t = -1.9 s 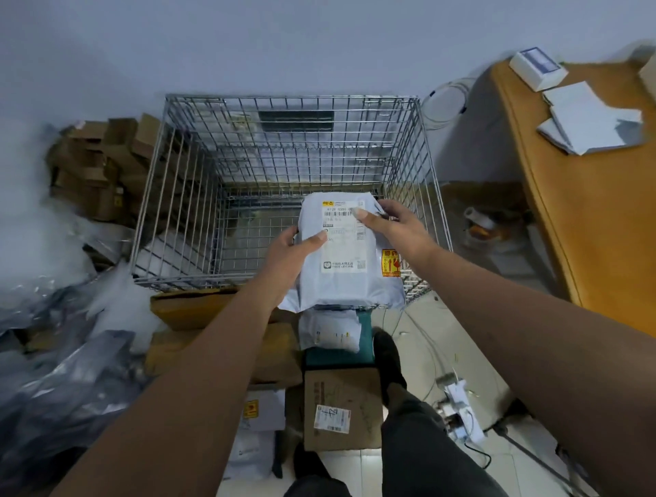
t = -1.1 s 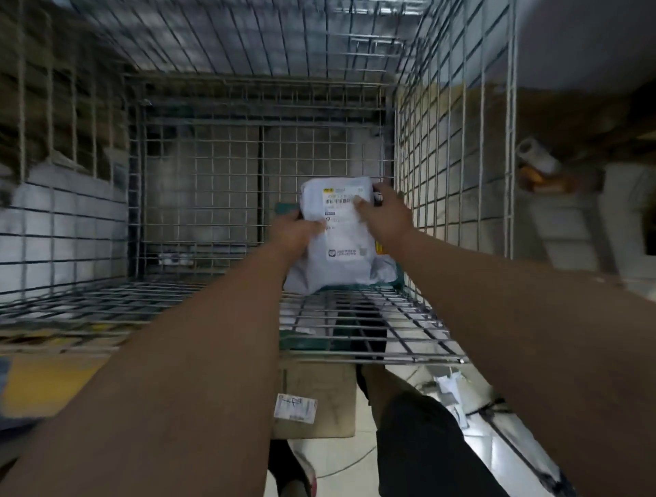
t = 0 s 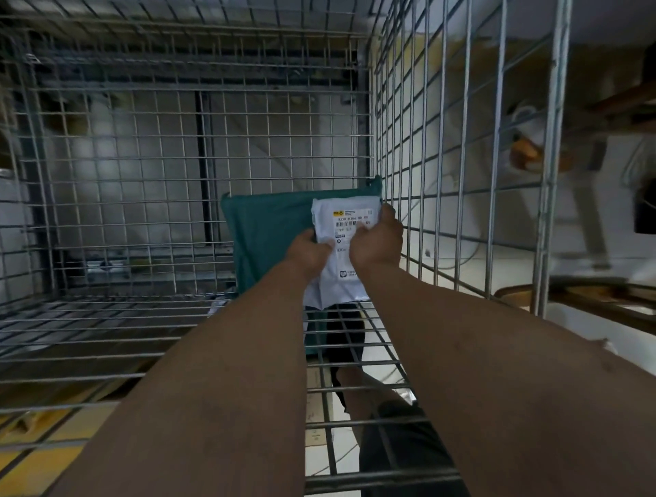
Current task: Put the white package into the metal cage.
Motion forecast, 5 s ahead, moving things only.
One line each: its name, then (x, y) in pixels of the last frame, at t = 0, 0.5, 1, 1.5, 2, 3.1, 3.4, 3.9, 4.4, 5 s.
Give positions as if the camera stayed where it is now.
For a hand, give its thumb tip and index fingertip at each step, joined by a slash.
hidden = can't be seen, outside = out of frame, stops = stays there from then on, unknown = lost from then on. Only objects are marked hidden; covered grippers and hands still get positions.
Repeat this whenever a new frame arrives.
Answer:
crumpled white mailer with shipping label: (268, 327) (268, 327) (268, 327) (268, 327) (258, 332) (282, 354) (252, 445) outside outside (182, 244)
left hand: (332, 243)/(331, 243) (314, 229)/(308, 218) outside outside (230, 398)/(209, 373) (249, 387)/(240, 376) outside/(166, 495) unknown
right hand: (365, 223)/(383, 206) (321, 213)/(321, 211) outside outside (264, 415)/(285, 380) (297, 394)/(309, 380) outside unknown

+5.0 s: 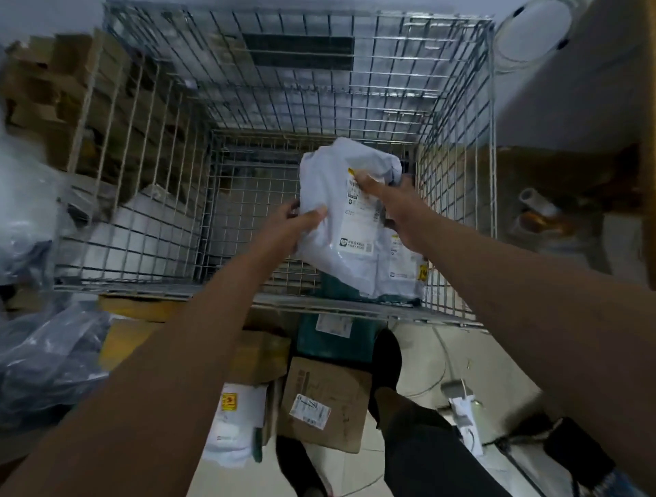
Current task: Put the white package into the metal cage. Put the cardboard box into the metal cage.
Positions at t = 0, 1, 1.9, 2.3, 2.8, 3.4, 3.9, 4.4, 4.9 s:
crumpled white mailer with shipping label: (346, 213) (348, 257) stops
brown cardboard box with drawing and label: (325, 404) (325, 404) (325, 404) (325, 404) (325, 404) (325, 404) (319, 398) (324, 383) (337, 401)
left hand: (325, 210)/(309, 203) (339, 264)/(339, 262) (281, 226)/(285, 216) (154, 406)/(171, 383) (177, 472)/(180, 465) (235, 462)/(237, 452) (303, 413)/(291, 398) (302, 382)/(285, 378) (306, 400)/(295, 392)
right hand: (352, 177)/(362, 180) (347, 238)/(374, 224) (291, 210)/(295, 214) (169, 407)/(176, 395) (189, 459)/(199, 445) (265, 450)/(265, 444) (316, 416)/(333, 400) (333, 406)/(358, 403) (350, 425)/(371, 418)

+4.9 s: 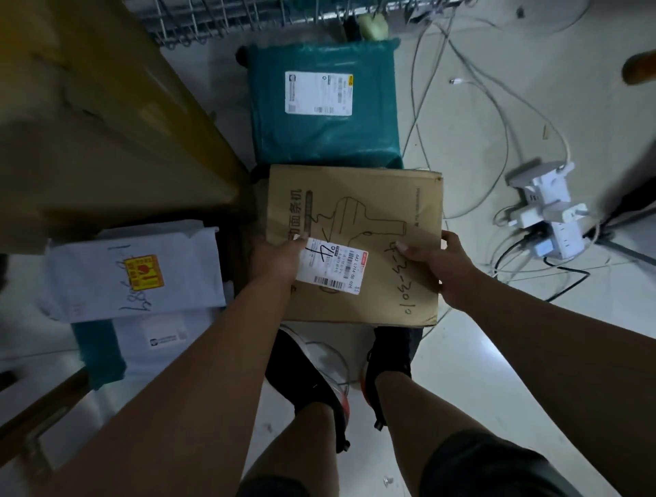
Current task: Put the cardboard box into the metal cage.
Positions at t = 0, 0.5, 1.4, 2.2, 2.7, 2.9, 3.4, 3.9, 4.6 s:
brown cardboard box with drawing and label: (354, 246) (388, 214) hidden hidden hidden hidden outside outside outside
left hand: (304, 235)/(281, 233) (213, 200)/(206, 209) unknown
right hand: (396, 245)/(425, 233) (628, 193)/(564, 159) unknown

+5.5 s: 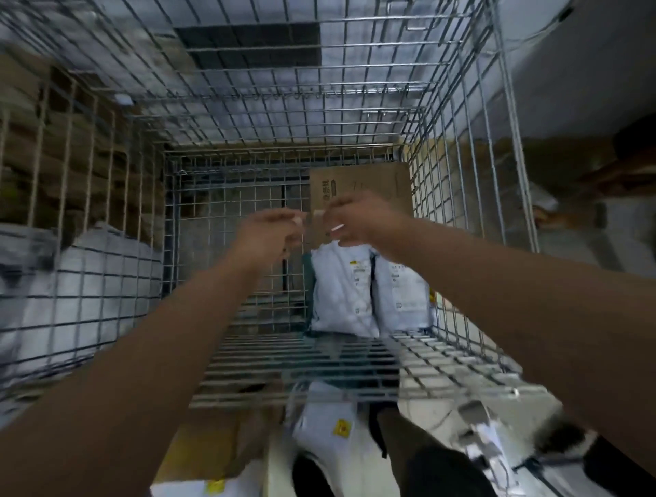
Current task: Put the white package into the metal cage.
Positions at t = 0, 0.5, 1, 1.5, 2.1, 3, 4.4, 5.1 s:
square white mailer with fragile sticker: (326, 422) (326, 422) (326, 422) (326, 422) (326, 413) outside (342, 255) (350, 205)
left hand: (300, 225)/(308, 218) outside outside (308, 478)/(302, 477) (329, 420)/(308, 405) outside (293, 273)/(276, 249) (320, 218)/(315, 210)
right hand: (326, 222)/(323, 221) outside/(228, 495) outside (347, 488)/(355, 469) (338, 421)/(350, 409) outside (406, 233)/(405, 223) (388, 203)/(394, 198)

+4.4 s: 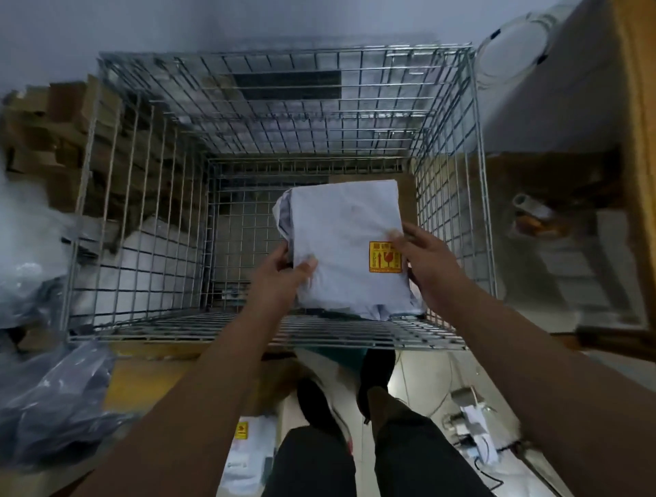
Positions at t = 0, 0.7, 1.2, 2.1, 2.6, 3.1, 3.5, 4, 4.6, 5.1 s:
square white mailer with fragile sticker: (346, 248) (357, 211) (378, 205) (388, 211) stops
long white mailer with handwriting and fragile sticker: (249, 432) (249, 432) (249, 432) (249, 432) (249, 432) (249, 432) (249, 432) (249, 432) (249, 432) (227, 428)
left hand: (311, 257)/(301, 241) (333, 220)/(330, 214) (355, 217)/(356, 208) (350, 213)/(355, 205) (336, 240)/(341, 230) (303, 388)/(310, 376) outside outside outside (218, 433)/(213, 427)
right hand: (390, 234)/(393, 227) (386, 211)/(392, 206) (396, 209)/(404, 201) (382, 204)/(388, 199) (342, 232)/(335, 232) (333, 374)/(329, 371) (287, 496)/(291, 486) outside/(240, 493) (254, 490)/(257, 481) (247, 436)/(261, 422)

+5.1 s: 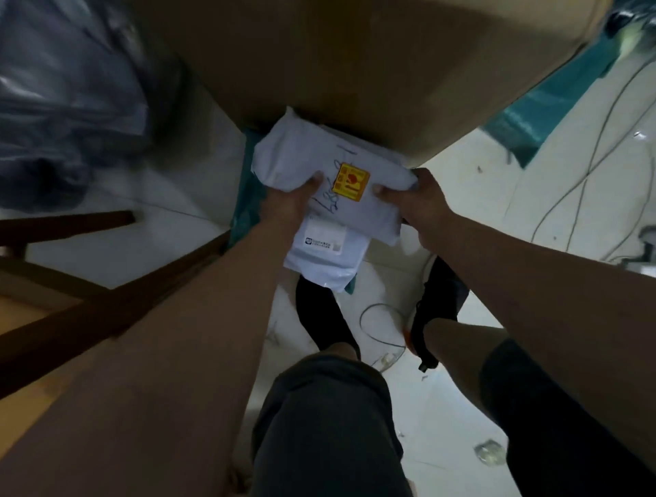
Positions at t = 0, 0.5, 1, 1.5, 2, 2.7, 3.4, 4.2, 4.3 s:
long white mailer with handwriting and fragile sticker: (333, 176) (322, 196) hidden hidden hidden hidden outside hidden hidden
left hand: (325, 173)/(300, 176) (298, 174)/(285, 160) unknown
right hand: (375, 193)/(389, 183) (353, 239)/(369, 214) unknown

